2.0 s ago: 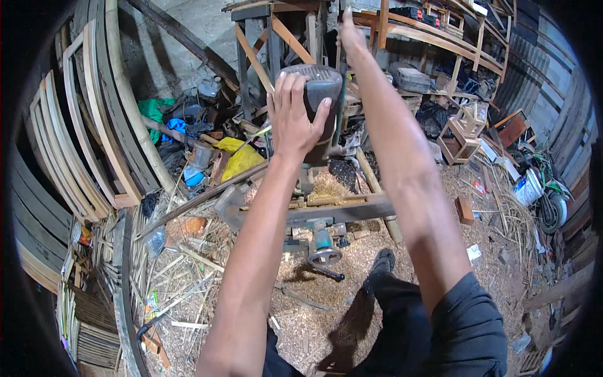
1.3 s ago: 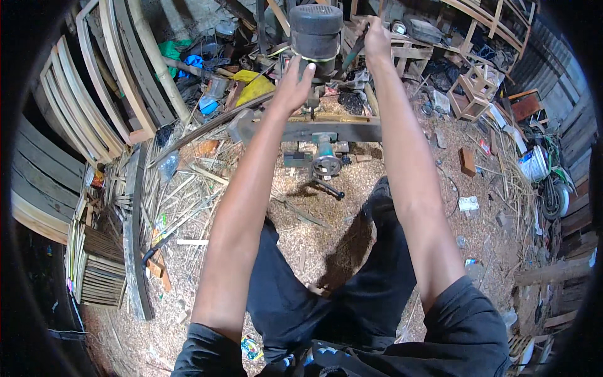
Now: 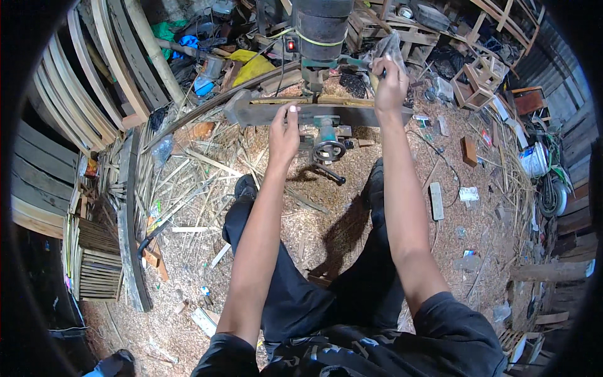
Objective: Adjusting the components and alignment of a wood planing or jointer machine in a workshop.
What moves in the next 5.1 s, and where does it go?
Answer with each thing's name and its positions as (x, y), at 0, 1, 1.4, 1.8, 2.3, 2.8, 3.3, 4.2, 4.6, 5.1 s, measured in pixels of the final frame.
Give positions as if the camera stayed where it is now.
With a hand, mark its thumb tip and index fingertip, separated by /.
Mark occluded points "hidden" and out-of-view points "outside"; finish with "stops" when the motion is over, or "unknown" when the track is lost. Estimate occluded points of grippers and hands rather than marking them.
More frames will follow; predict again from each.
green feed lever with black grip: (362, 64) (355, 69) (371, 45) (358, 76) (356, 57) (350, 84) (350, 92) (341, 101) stops
left hand: (294, 108)/(296, 105) (285, 110)/(289, 108) (298, 115)/(297, 112) (299, 116)/(299, 113) (297, 117)/(297, 114) (291, 116)/(292, 113) (330, 151)/(327, 138) (325, 153)/(325, 143) stops
right hand: (388, 52)/(376, 72) (380, 59)/(372, 85) (356, 17)/(366, 28) (365, 89)/(368, 88) (367, 48)/(369, 52) (362, 110)/(365, 110) (355, 126)/(367, 127) (346, 140)/(356, 148) (345, 145)/(352, 151) (343, 147)/(349, 152)

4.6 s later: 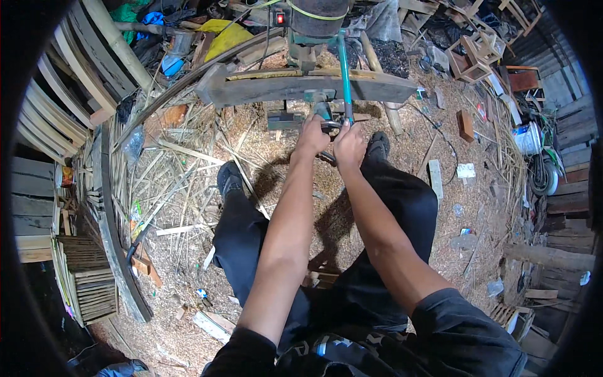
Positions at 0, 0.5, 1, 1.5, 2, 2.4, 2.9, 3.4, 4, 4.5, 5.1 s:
green feed lever with black grip: (345, 75) (346, 77) (346, 76) (362, 71) outside stops
left hand: (322, 133)/(321, 121) (320, 132)/(320, 120) (318, 141)/(317, 111) (314, 146)/(311, 113) (315, 148)/(312, 117) (317, 150)/(312, 122) (315, 153)/(307, 128) (310, 139)/(302, 125) (312, 129)/(311, 131) (311, 128)/(310, 130) (312, 119)/(310, 114)
right hand: (346, 123)/(354, 130) (343, 126)/(350, 130) (343, 125)/(348, 130) (364, 112)/(369, 102) (476, 95)/(425, 59) (411, 99)/(382, 96) (351, 119)/(345, 121) (338, 158)/(344, 157) (333, 155)/(336, 164) (338, 152)/(342, 160) (350, 129)/(353, 130)

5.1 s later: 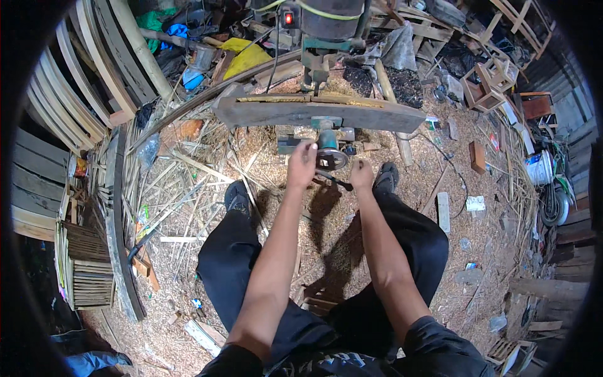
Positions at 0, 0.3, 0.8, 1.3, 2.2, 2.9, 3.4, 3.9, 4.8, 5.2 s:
green feed lever with black grip: (364, 17) (364, 17) outside (389, 7) (360, 106) (366, 18) (366, 18) (366, 18) (366, 18) outside
left hand: (315, 147)/(314, 143) (314, 18)/(296, 1) outside outside (301, 126)/(291, 113) (312, 129)/(302, 115) (312, 166)/(304, 146) (313, 169)/(306, 143) outside outside
right hand: (355, 159)/(359, 160) (385, 49)/(388, 49) outside outside (366, 174)/(358, 169) (398, 91)/(391, 92) (341, 185)/(344, 192) (340, 178)/(341, 186) outside outside

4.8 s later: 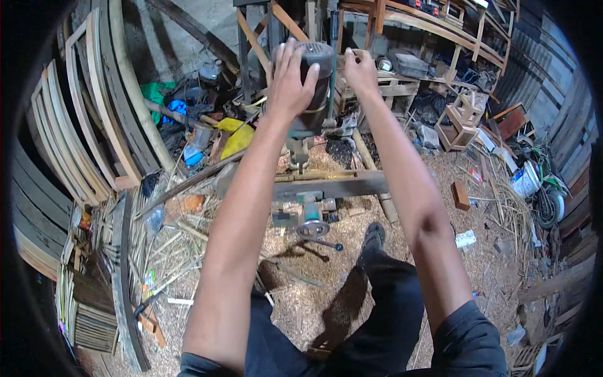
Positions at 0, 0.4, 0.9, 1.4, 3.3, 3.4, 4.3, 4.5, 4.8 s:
green feed lever with black grip: (334, 64) (350, 80) (349, 92) (345, 166) (339, 104) stops
left hand: (312, 68)/(299, 47) (332, 63)/(321, 47) (311, 96)/(299, 70) (306, 191)/(294, 173) (310, 241)/(301, 215) (311, 241)/(302, 215) (313, 246)/(305, 215) unknown
right hand: (348, 49)/(353, 53) (353, 9)/(349, 21) (373, 60)/(348, 69) (368, 192)/(355, 193) (383, 60)/(365, 70) (388, 71)/(371, 81) (332, 236)/(338, 243) (329, 236)/(335, 244) (331, 228)/(337, 235)

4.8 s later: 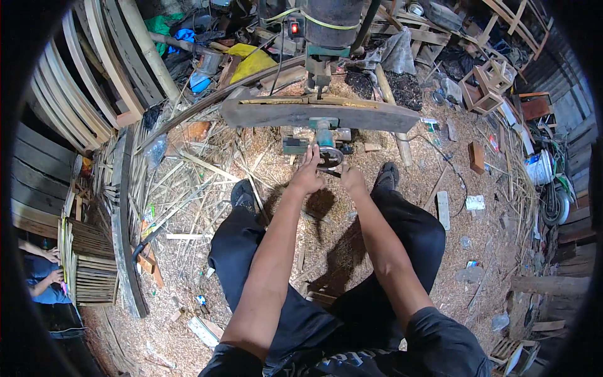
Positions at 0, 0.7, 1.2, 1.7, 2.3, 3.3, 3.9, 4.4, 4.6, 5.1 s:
green feed lever with black grip: (367, 23) (368, 6) (370, 39) (357, 98) (361, 97) (352, 102) (359, 29) stops
left hand: (317, 180)/(309, 146) (319, 156)/(307, 128) (319, 150)/(304, 119) (319, 159)/(304, 133) (320, 172)/(309, 144) (321, 178)/(305, 145) (320, 176)/(306, 144) (320, 177)/(305, 144) (321, 176)/(303, 145) (316, 179)/(298, 148)
right hand: (338, 164)/(343, 173) outside (402, 9)/(385, 18) (366, 143)/(361, 145) (361, 140)/(372, 127) (366, 141)/(369, 133) (367, 140)/(372, 140) (362, 166)/(352, 169) (355, 163)/(340, 167) (354, 163)/(339, 170)

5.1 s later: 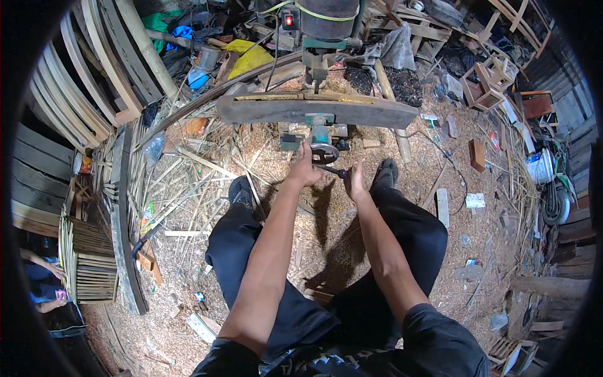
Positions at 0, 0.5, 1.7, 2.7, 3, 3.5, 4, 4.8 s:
green feed lever with black grip: (360, 17) (360, 17) (377, 13) (350, 98) (347, 105) (346, 105) (347, 103) (374, 18)
left hand: (315, 174)/(297, 142) (318, 143)/(303, 118) (314, 65)/(301, 37) (312, 157)/(307, 141) (317, 153)/(311, 143) (317, 164)/(309, 139) (321, 163)/(308, 140) (318, 159)/(306, 133)
right hand: (355, 158)/(340, 165) (363, 120)/(355, 121) outside (345, 142)/(357, 140) (342, 154)/(353, 148) (345, 152)/(353, 149) (343, 153)/(352, 148) (419, 14)/(407, 15)

